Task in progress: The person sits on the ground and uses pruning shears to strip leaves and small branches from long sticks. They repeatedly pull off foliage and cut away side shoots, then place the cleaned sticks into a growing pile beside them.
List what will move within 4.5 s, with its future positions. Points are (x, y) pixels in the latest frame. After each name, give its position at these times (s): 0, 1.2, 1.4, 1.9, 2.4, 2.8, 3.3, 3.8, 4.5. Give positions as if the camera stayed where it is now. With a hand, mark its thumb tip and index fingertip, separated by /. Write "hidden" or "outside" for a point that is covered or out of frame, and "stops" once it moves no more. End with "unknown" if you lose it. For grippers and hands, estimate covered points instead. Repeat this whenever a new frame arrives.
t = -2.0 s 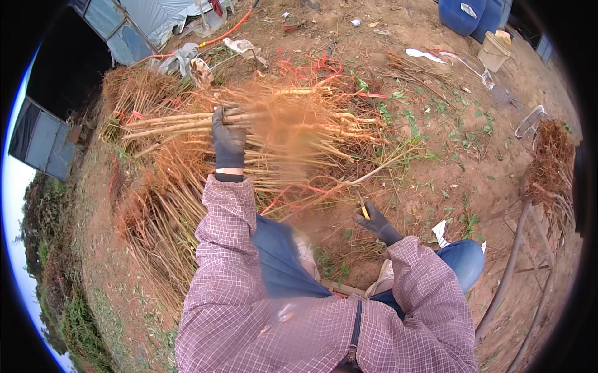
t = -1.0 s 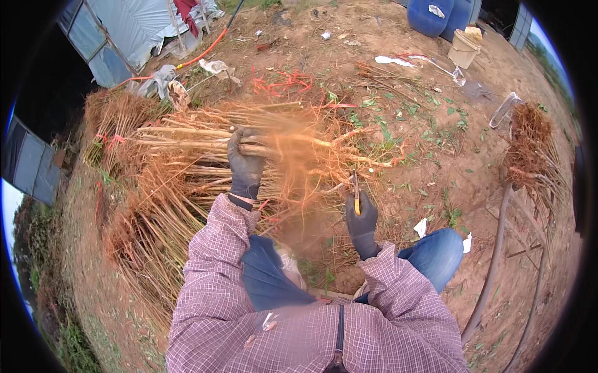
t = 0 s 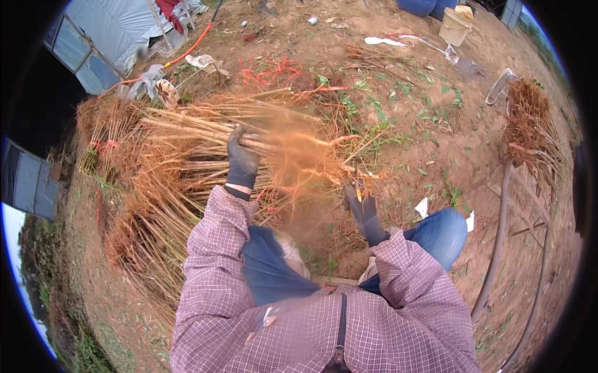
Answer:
yellow-handled pruning shears: (359, 190) (367, 195) (362, 202) (378, 196) (345, 204) (330, 201) (354, 190) (354, 222) (369, 215)
bunch of bare saplings with roots: (262, 145) (255, 133) (257, 135) (256, 135) (253, 129) (268, 132) (284, 142) (311, 158) (340, 190)
left hand: (240, 129)/(247, 128) (254, 121)/(259, 119) (257, 123)/(261, 119) (272, 126)/(279, 129) (273, 124)/(267, 117) (289, 131)/(282, 123) (299, 140)/(297, 130) (321, 160)/(328, 158) (322, 187)/(347, 193)
right hand: (355, 194)/(349, 187) (359, 204)/(358, 193) (353, 208)/(360, 191) (369, 197)/(374, 189) (346, 212)/(349, 217) (326, 204)/(327, 210) (356, 196)/(359, 181) (361, 223)/(358, 206) (358, 219)/(367, 211)

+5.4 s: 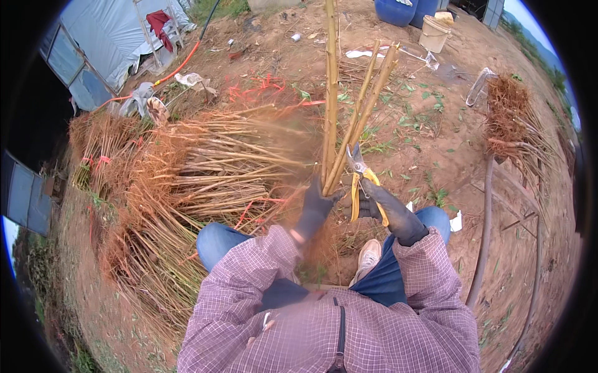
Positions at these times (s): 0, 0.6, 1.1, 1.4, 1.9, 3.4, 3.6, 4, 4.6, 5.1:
yellow-handled pruning shears: (361, 173) (366, 169) (362, 168) (367, 166) (388, 173) (390, 170) (389, 167) (410, 160) (402, 163) (373, 156)
bunch of bare saplings with roots: (332, 168) (330, 165) (328, 164) (334, 164) (348, 167) (351, 170) (348, 167) (354, 168) (348, 165) (343, 165)
left hand: (343, 192)/(327, 174) (339, 195)/(325, 185) (329, 191)/(313, 184) (337, 196)/(323, 184) (340, 205)/(339, 193) (345, 217)/(350, 204) (343, 216)/(348, 204) (341, 222)/(348, 212) (339, 202)/(330, 188) (333, 197)/(319, 184)
right hand: (369, 185)/(352, 189) (366, 176)/(353, 182) (370, 171)/(350, 180) (373, 167)/(355, 174) (397, 176)/(375, 181) (384, 170)/(374, 167) (383, 168)/(374, 168) (422, 165)/(393, 170) (398, 165)/(386, 164) (363, 156)/(366, 151)

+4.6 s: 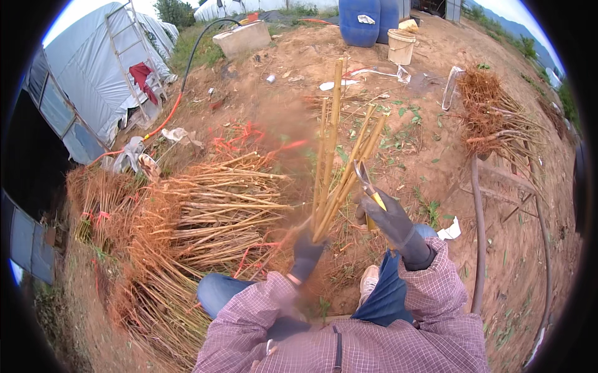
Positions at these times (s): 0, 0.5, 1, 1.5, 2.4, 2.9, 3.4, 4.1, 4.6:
yellow-handled pruning shears: (372, 192) (345, 191) (364, 201) (350, 195) (375, 183) (401, 169) (369, 192) (361, 187) (369, 190)
left hand: (327, 237)/(317, 225) (321, 234)/(305, 224) (320, 233)/(307, 224) (319, 230)/(307, 223) (324, 240)/(312, 227) (325, 242)/(317, 229) (327, 251)/(334, 237) (325, 235)/(309, 227) (313, 230)/(299, 223)
right hand: (367, 196)/(358, 196) (334, 194)/(338, 187) (357, 204)/(347, 208) (349, 205)/(334, 209) (375, 170)/(361, 183) (407, 171)/(386, 179) (379, 186)/(360, 201) (365, 179)/(350, 192) (371, 179)/(356, 195)

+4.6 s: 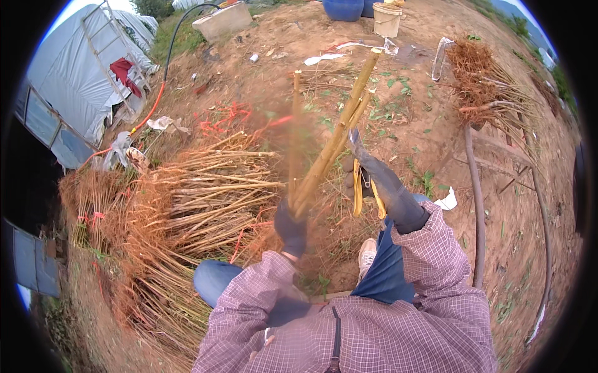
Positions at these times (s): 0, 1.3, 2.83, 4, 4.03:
yellow-handled pruning shears: (360, 160) (365, 182) (392, 158) (491, 133) (492, 135)
bunch of bare saplings with roots: (313, 179) (303, 187) (405, 117) (487, 124) (489, 126)
left hand: (305, 206)/(290, 200) (306, 235)/(313, 225) (387, 110)/(390, 110) (345, 182)/(347, 183) (345, 185)/(347, 187)
right hand: (361, 148)/(347, 167) (377, 172)/(358, 190) (373, 152)/(381, 144) (487, 129)/(487, 132) (485, 132)/(486, 136)

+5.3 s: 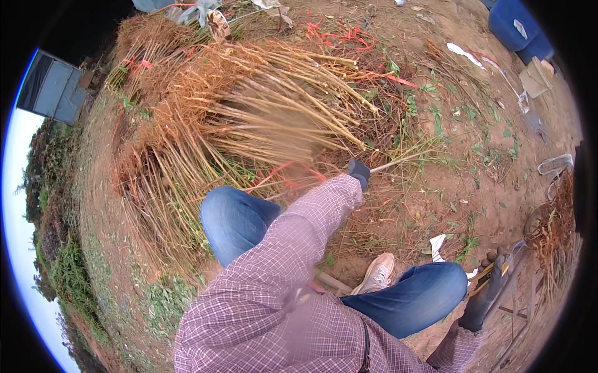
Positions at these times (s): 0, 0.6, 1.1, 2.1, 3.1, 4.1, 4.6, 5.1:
yellow-handled pruning shears: (500, 266) (497, 269) (376, 221) (401, 231) (358, 219) (424, 236) (409, 219) (452, 225)
leafy branched saplings: (374, 171) (285, 65) (263, 88) (294, 42) (313, 100) (429, 177) (431, 168) (436, 169)
left hand: (363, 175)/(362, 173) (267, 81)/(274, 66) (246, 113)/(248, 105) (317, 69)/(314, 55) (365, 127)/(366, 119) (385, 206)/(393, 196) (364, 196)/(376, 199) (389, 208)/(395, 201)
right hand: (499, 260)/(499, 250) (488, 266)/(493, 260) (369, 224)/(374, 208) (375, 240)/(391, 215) (369, 219)/(349, 219) (433, 241)/(408, 251) (409, 240)/(392, 221) (450, 220)/(430, 217)

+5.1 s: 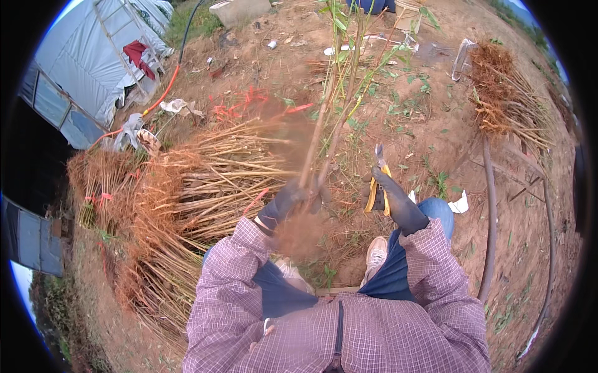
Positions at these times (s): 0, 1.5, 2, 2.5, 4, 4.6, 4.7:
yellow-handled pruning shears: (381, 171) (373, 148) (380, 142) (375, 159) (409, 129) (421, 140) (422, 135)
leafy branched saplings: (323, 145) (345, 143) (354, 145) (331, 149) (349, 158) (357, 161) (353, 158)
left hand: (313, 192)/(320, 188) (326, 193)/(329, 184) (326, 197)/(328, 181) (306, 199)/(310, 195) (324, 213)/(326, 207) (326, 218)/(332, 213) (320, 217)/(325, 215)
right hand: (375, 169)/(362, 180) (378, 150)/(362, 160) (383, 143)/(368, 156) (375, 161)/(362, 164) (416, 129)/(396, 137) (421, 132)/(406, 143) (424, 135)/(407, 144)

